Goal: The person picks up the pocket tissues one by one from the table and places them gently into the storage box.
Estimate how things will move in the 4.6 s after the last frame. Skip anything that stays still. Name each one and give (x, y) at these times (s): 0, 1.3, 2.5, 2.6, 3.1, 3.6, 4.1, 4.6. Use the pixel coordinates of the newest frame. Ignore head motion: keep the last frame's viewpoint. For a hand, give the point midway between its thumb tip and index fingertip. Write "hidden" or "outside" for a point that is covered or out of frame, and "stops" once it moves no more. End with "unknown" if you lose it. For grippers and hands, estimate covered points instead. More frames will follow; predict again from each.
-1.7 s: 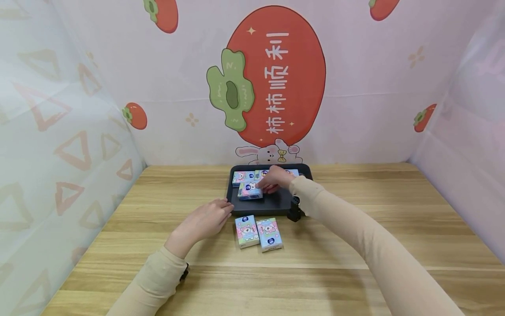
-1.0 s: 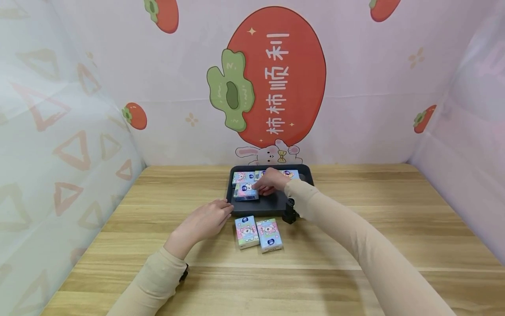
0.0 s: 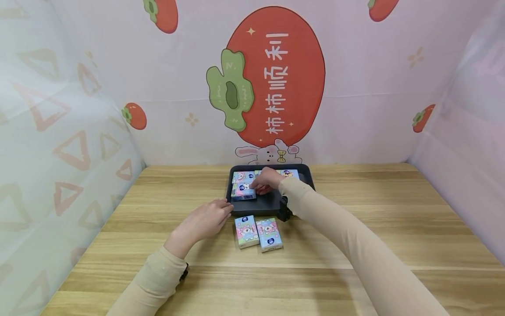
right hand: (248, 187) (248, 188) (253, 186) (254, 187) (258, 193) (263, 203) (268, 217) (270, 232)

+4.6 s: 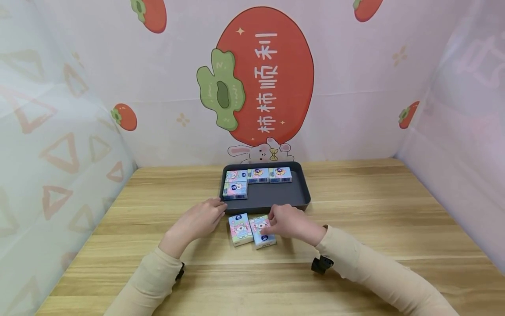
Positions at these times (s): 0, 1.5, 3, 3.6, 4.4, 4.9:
pastel blue pocket tissue pack: (263, 232) (263, 232) (262, 231) (265, 229) (271, 221) (273, 214)
right hand: (263, 229) (269, 238) (267, 234) (268, 230) (273, 215) (273, 206)

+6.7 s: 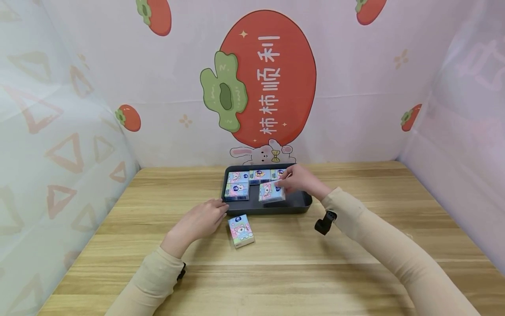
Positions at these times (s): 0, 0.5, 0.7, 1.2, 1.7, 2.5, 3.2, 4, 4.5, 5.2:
pastel blue pocket tissue pack: (271, 191) (269, 189) (266, 189) (264, 188) stops
right hand: (274, 185) (271, 183) (269, 183) (267, 182) stops

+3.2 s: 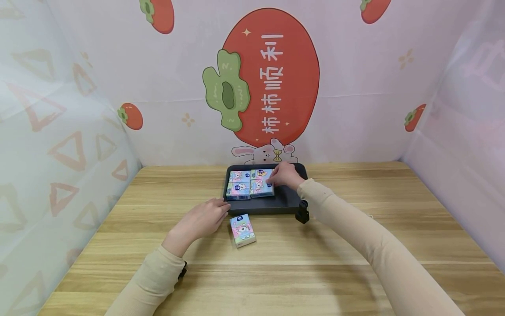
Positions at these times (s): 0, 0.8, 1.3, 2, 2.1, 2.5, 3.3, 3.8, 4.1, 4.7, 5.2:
right hand: (265, 181) (264, 183) (264, 183) (266, 183) (266, 182) (267, 183) (267, 181) (260, 192) (255, 201) (245, 212) (237, 219)

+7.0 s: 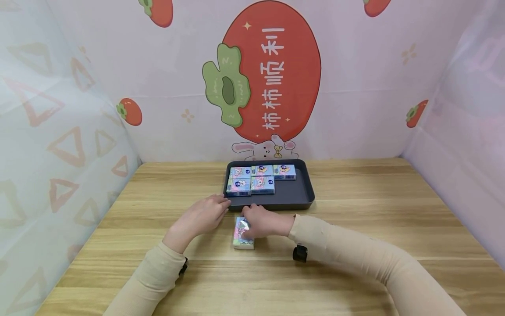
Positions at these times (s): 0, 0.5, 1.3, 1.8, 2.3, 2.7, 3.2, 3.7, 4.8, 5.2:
pastel blue pocket tissue pack: (244, 233) (245, 234) (250, 234) (255, 232) (262, 226) (267, 218) (272, 211) (279, 199) (287, 184) (288, 182)
right hand: (238, 228) (239, 230) (243, 226) (250, 221) (261, 217) (268, 210) (275, 204) (283, 193) (292, 179) (293, 176)

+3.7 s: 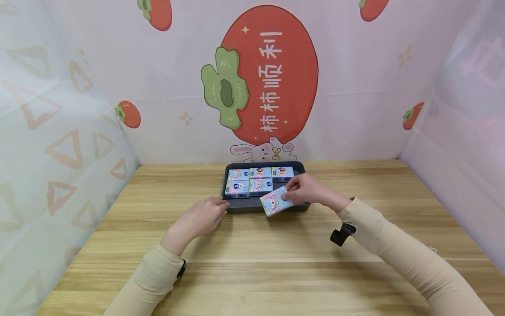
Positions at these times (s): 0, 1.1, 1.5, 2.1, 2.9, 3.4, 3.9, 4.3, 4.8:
pastel blue pocket tissue pack: (277, 201) (285, 185) stops
right hand: (281, 195) (290, 180) (291, 178) (290, 178) (288, 179) (287, 181) stops

